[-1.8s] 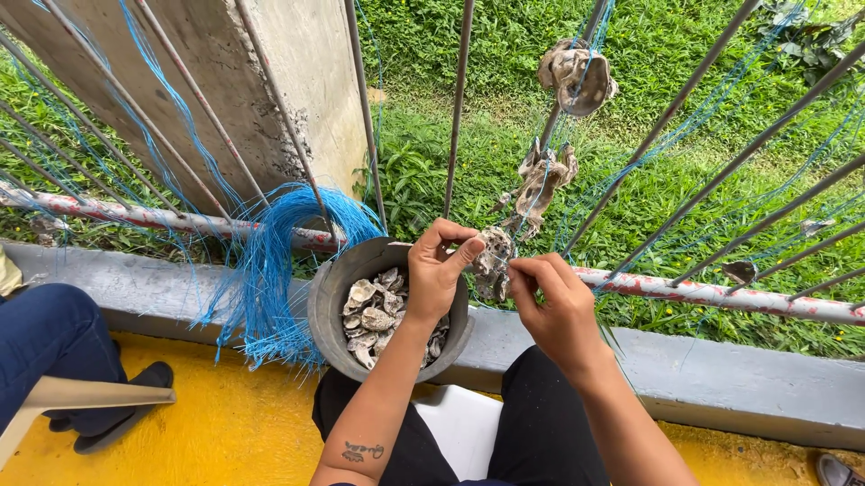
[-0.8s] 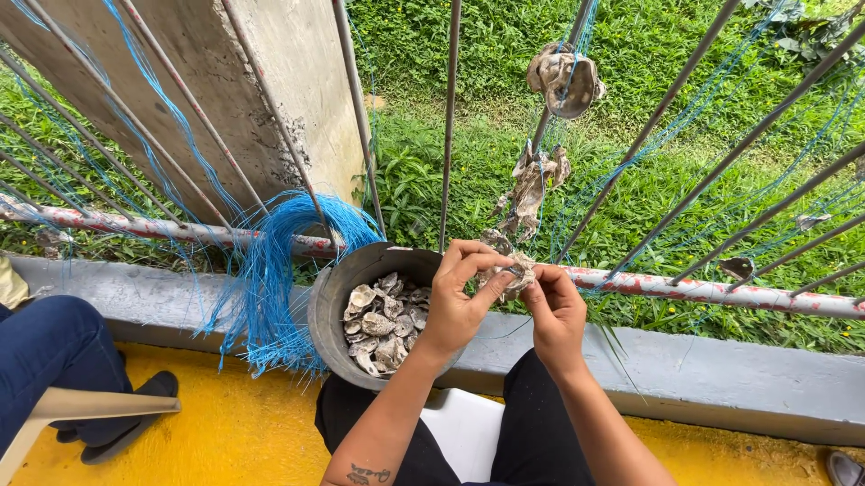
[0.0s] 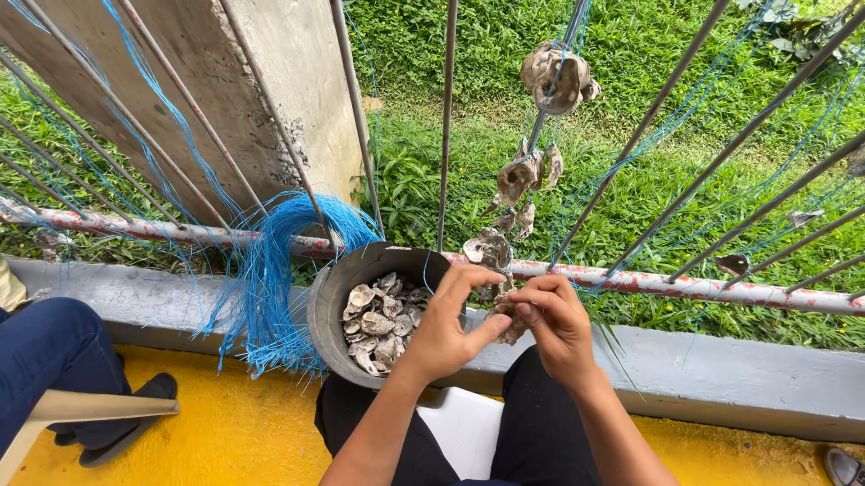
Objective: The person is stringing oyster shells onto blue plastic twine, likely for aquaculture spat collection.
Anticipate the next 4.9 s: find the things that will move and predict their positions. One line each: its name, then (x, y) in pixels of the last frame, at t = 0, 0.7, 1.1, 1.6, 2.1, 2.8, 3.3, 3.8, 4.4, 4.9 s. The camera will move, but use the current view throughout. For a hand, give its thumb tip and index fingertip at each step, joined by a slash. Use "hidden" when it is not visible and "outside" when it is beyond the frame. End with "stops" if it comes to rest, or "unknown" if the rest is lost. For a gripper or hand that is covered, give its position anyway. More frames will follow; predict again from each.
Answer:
rough grey-brown oyster shell: (510, 313) (497, 322) (516, 297) (522, 270) (507, 285) (496, 299) (499, 300) (492, 300) (492, 301) (499, 312)
strand of blue plastic twine: (514, 304) (531, 354) (579, 376) (589, 370) (532, 309) (523, 248) (511, 241) (512, 248) (509, 273) (500, 376)
left hand: (507, 315)/(499, 285) (510, 327)/(491, 314) (521, 304)/(514, 282) (527, 274)/(522, 256) (516, 286)/(512, 271) (509, 300)/(504, 285) stops
right hand: (520, 307)/(514, 297) (577, 388)/(570, 378) (657, 441)/(643, 426) outside/(666, 463) (727, 401)/(724, 381) (539, 273)/(519, 237) (540, 232)/(509, 217) (550, 241)/(526, 234) (518, 302)/(514, 283) (478, 466)/(482, 477)

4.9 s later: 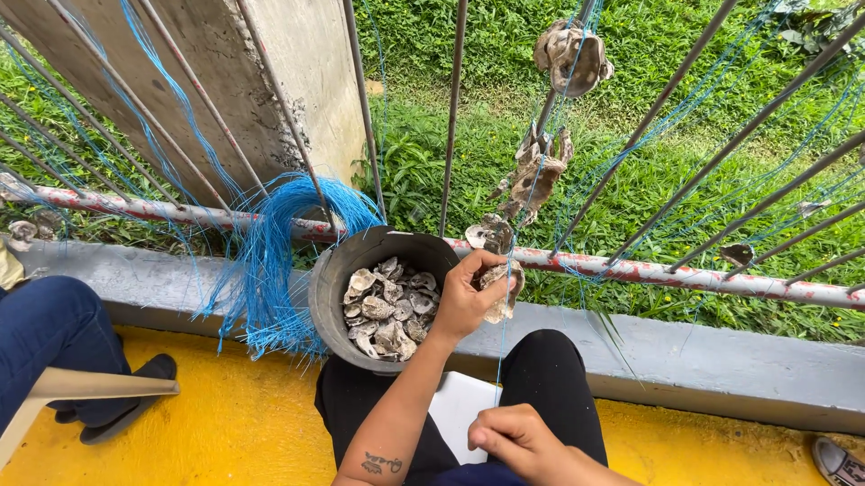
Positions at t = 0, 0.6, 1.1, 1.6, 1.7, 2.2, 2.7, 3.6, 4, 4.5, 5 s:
rough grey-brown oyster shell: (503, 289) (516, 294) (522, 198) stops
strand of blue plastic twine: (501, 354) (507, 362) (522, 346) (535, 314) (537, 313) (535, 324) (537, 328) (539, 328) (535, 327) (537, 326) (544, 291)
left hand: (510, 280)/(506, 269) (523, 285)/(520, 271) (455, 254)/(449, 236) (432, 303)/(434, 296) (431, 299)/(433, 295) (437, 299)/(442, 291) (427, 300)/(435, 293) (413, 298)/(424, 279) (412, 304)/(425, 276) (422, 297)/(419, 272) (418, 252)/(419, 251)
right hand: (478, 439)/(482, 451) (511, 420)/(504, 447) (508, 405)/(494, 408) (539, 377)/(524, 379) (537, 377)/(523, 382) (531, 383)/(518, 390) (532, 384)/(519, 392) (533, 383)/(521, 390) (533, 379)/(521, 387) (533, 378)/(521, 385) (550, 346)/(542, 340)

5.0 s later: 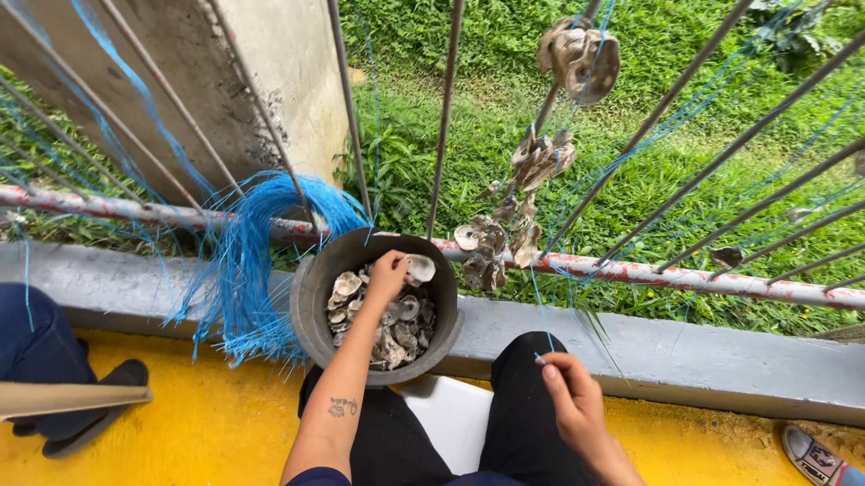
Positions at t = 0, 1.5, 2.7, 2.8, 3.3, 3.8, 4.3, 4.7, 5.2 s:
small pale oval oyster shell: (420, 267) (460, 257) (509, 297) (512, 299) (524, 309) (542, 331) (529, 330) (509, 324) (501, 330)
strand of blue plastic twine: (542, 313) (512, 261) (530, 277) (535, 280) (547, 286) (539, 304) (529, 320) (542, 346) (543, 344)
left hand: (406, 263)/(407, 261) (455, 242)/(465, 230) (513, 279)/(500, 268) (514, 279)/(501, 268) (527, 289)/(514, 277) (546, 306)/(535, 294) (542, 326)/(533, 310) (521, 324)/(512, 316) (512, 333)/(506, 327)
right hand: (548, 372)/(540, 365) (529, 266)/(528, 259) (536, 295)/(532, 286) (539, 298)/(540, 284) (564, 297)/(558, 286) (542, 312)/(546, 295) (540, 322)/(540, 317) (595, 367)/(590, 361) (573, 334)/(566, 325)

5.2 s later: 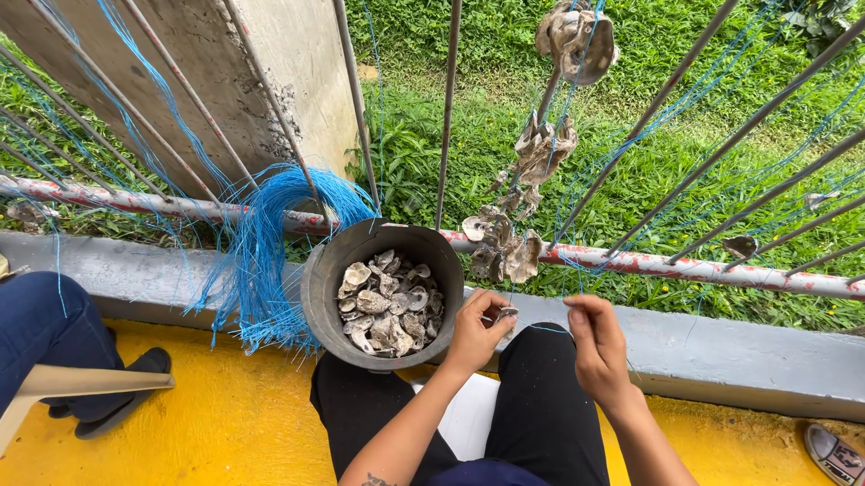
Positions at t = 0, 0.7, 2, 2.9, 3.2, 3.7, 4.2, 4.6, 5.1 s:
small pale oval oyster shell: (504, 315) (487, 298) (490, 310) (510, 334) (508, 331) (523, 327) (517, 322) (516, 327) (521, 283)
strand of blue plastic twine: (543, 327) (506, 274) (502, 331) (513, 357) (512, 357) (521, 358) (526, 351) (521, 349) (540, 317)
left hand: (514, 318)/(508, 312) (499, 301)/(491, 296) (506, 307)/(498, 301) (519, 325)/(511, 321) (518, 329)/(511, 327) (531, 319)/(524, 315) (526, 323)/(521, 318) (525, 329)/(522, 316) (404, 305)/(398, 298)
right hand: (574, 316)/(567, 307) (526, 287)/(510, 277) (485, 387)/(490, 369) (484, 414)/(506, 419) (487, 415)/(509, 420) (533, 388)/(540, 412) (535, 382)/(541, 404) (540, 365)/(540, 391) (555, 337)/(548, 331)

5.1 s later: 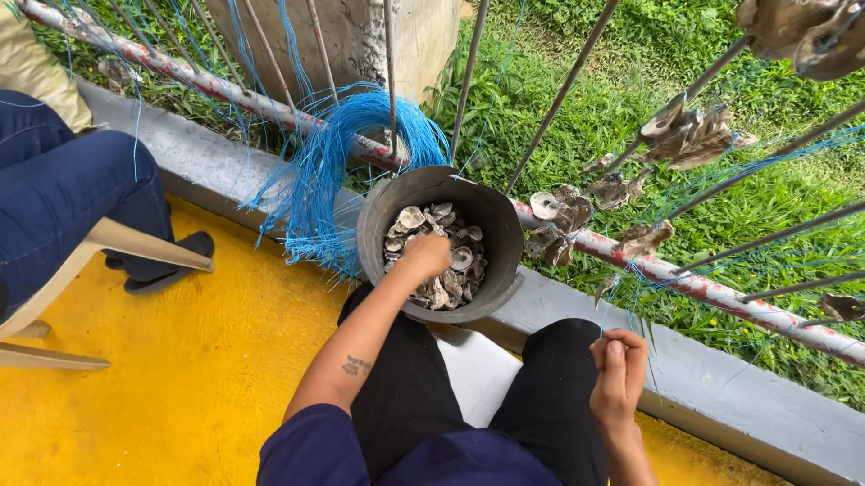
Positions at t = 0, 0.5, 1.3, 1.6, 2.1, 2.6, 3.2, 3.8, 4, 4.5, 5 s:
large white and brown oyster shell: hidden (458, 253) (559, 222) (561, 221) (573, 242) (562, 286) (551, 342) (633, 262) (648, 242) (664, 294) (639, 286)
strand of blue plastic twine: (601, 320) (599, 311) (589, 241) (581, 246) (594, 251) (538, 275) (567, 315) (660, 236) (673, 232) (690, 242) (681, 243)
left hand: (454, 265)/(448, 256) (442, 249)/(434, 249) (542, 224)/(536, 237) (546, 231)/(539, 246) (550, 243)/(549, 252) (533, 269)/(531, 277) (559, 315)/(560, 313) (659, 219)/(648, 225) (671, 228)/(662, 225) (678, 262)/(682, 236) (683, 252)/(680, 238)
right hand: (612, 345)/(606, 336) (599, 342)/(595, 333) (597, 251)/(598, 245) (585, 252)/(587, 246) (566, 268)/(600, 242) (535, 312)/(546, 306) (523, 361)/(533, 351) (674, 249)/(671, 243) (690, 244)/(682, 235) (698, 248)/(710, 239) (685, 244)/(690, 241)

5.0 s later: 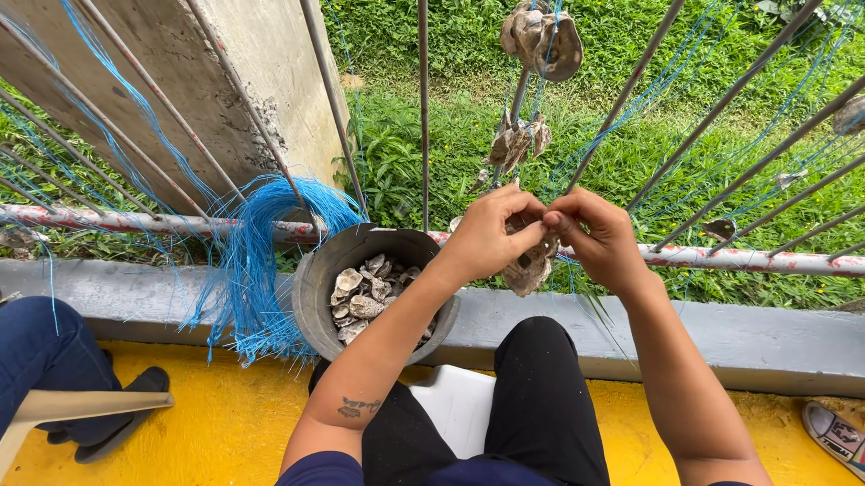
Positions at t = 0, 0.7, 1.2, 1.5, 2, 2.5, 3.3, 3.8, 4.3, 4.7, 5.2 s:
large white and brown oyster shell: (528, 266) (533, 273) (537, 252) (535, 251) (528, 257) (531, 244) (539, 252) (532, 257) (533, 251) (539, 265) (535, 269)
left hand: (546, 227)/(542, 216) (542, 242)/(544, 228) (543, 235)/(538, 228) (555, 238)/(549, 230) (547, 232)/(542, 231) (541, 226)/(538, 229) (536, 224)/(532, 221) (530, 225)/(533, 231) (533, 236)/(534, 216) (534, 240)/(531, 230) (530, 248)/(535, 234)
right hand: (549, 219)/(553, 216) (554, 228)/(555, 228) (556, 229)/(556, 226) (553, 228)/(558, 223) (565, 219)/(565, 206) (553, 235)/(547, 218) (553, 227)/(551, 215) (549, 235)/(547, 230) (551, 228)/(555, 224) (558, 230)/(562, 225) (559, 235)/(560, 228)

